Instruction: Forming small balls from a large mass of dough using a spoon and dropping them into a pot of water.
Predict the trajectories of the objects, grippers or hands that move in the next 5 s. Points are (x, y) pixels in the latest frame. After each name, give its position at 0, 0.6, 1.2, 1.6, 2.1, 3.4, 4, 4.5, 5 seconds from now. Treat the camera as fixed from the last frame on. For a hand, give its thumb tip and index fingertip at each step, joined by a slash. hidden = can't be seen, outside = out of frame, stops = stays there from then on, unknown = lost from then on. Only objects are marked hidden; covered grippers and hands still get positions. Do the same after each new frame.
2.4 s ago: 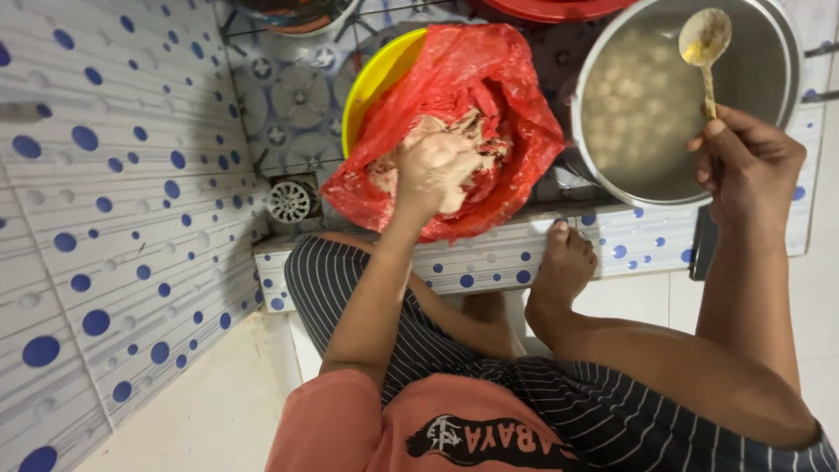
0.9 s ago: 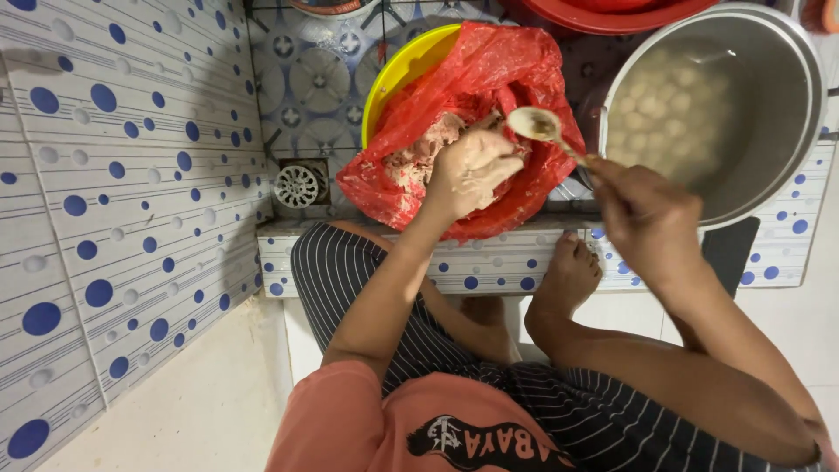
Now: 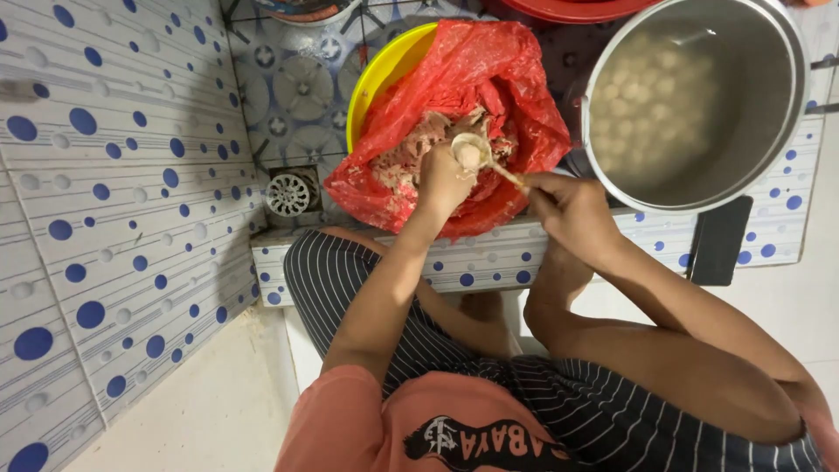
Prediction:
gold-handled spoon: (496, 167) (658, 121) (524, 172) (512, 192) (518, 208) (543, 166) (551, 163) (552, 163) (565, 136)
handful of dough: (455, 170) (447, 157) (464, 171) (478, 175) (454, 155) (467, 163) (477, 167) (473, 170) (478, 166)
small dough ball: (468, 155) (642, 104) hidden hidden hidden hidden hidden hidden hidden
left hand: (476, 164)/(472, 163) (461, 150)/(453, 154) (463, 133)/(462, 138) (504, 172)/(496, 159) (471, 144)/(464, 130) (489, 149)/(484, 133) (491, 154)/(493, 135) (500, 154)/(485, 159) (507, 160)/(494, 154)
right hand: (526, 193)/(511, 185) (669, 150)/(666, 141) (554, 195)/(548, 191) (532, 204)/(521, 197) (546, 221)/(535, 211) (567, 195)/(564, 181) (576, 195)/(573, 179) (578, 195)/(574, 180) (592, 179)/(590, 161)

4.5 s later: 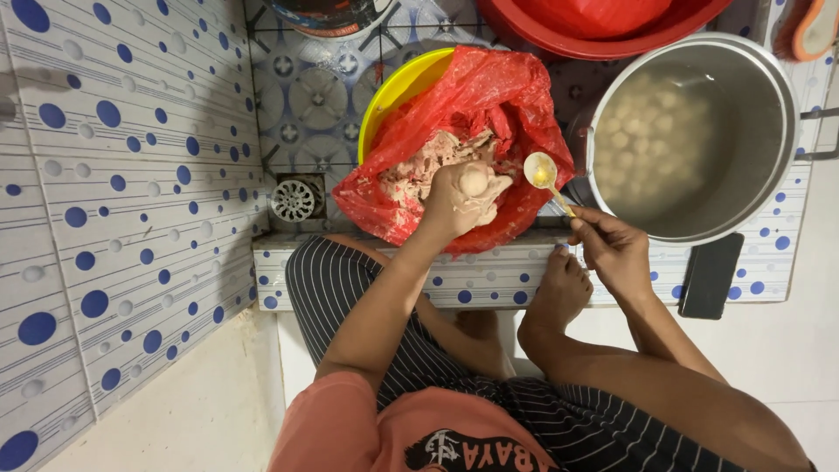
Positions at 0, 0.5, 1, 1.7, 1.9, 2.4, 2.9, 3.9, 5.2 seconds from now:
gold-handled spoon: (553, 190) (567, 166) (574, 165) (510, 170) (506, 185) (642, 149) (710, 130) (516, 213) (709, 142)
handful of dough: (477, 191) (483, 188) (485, 191) (477, 192) (470, 191) (459, 174) (453, 177) (472, 184) (450, 177)
small dough ball: hidden hidden hidden (472, 171) (479, 174) (629, 128) hidden hidden hidden
left hand: (504, 178)/(489, 182) (511, 184)/(499, 178) (495, 185)/(497, 178) (512, 177)/(500, 172) (494, 181)/(492, 171) (476, 170)/(471, 171) (478, 169)/(461, 166) (500, 178)/(492, 171) (465, 174)/(465, 168)
right hand: (576, 222)/(574, 207) (592, 208)/(590, 191) (600, 207)/(598, 190) (559, 212)/(541, 199) (536, 214)/(523, 203) (652, 184)/(648, 184) (698, 170)/(698, 162) (543, 230)/(534, 221) (716, 181)/(708, 173)

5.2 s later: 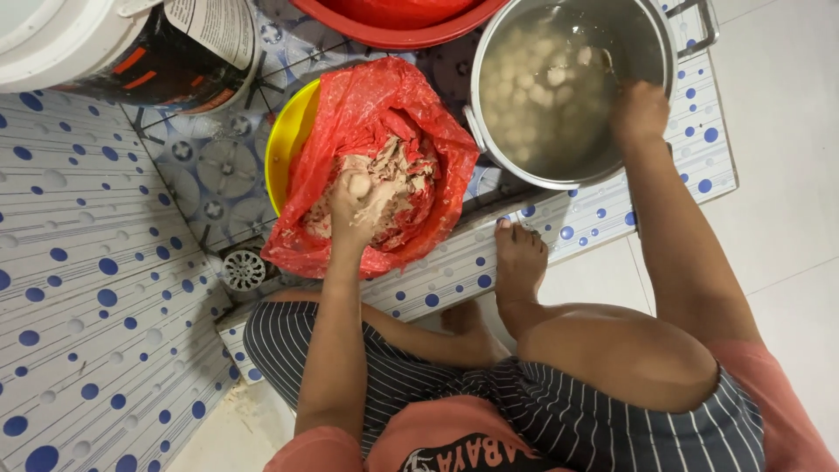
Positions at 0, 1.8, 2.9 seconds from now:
gold-handled spoon: (606, 64) (537, 103) (472, 138)
handful of dough: (363, 195) (381, 190) (370, 209)
left hand: (376, 187)/(373, 181) (398, 184)/(393, 174) (396, 193)/(380, 199)
right hand: (626, 99)/(618, 94) (569, 134)/(563, 138) (511, 162)/(504, 161)

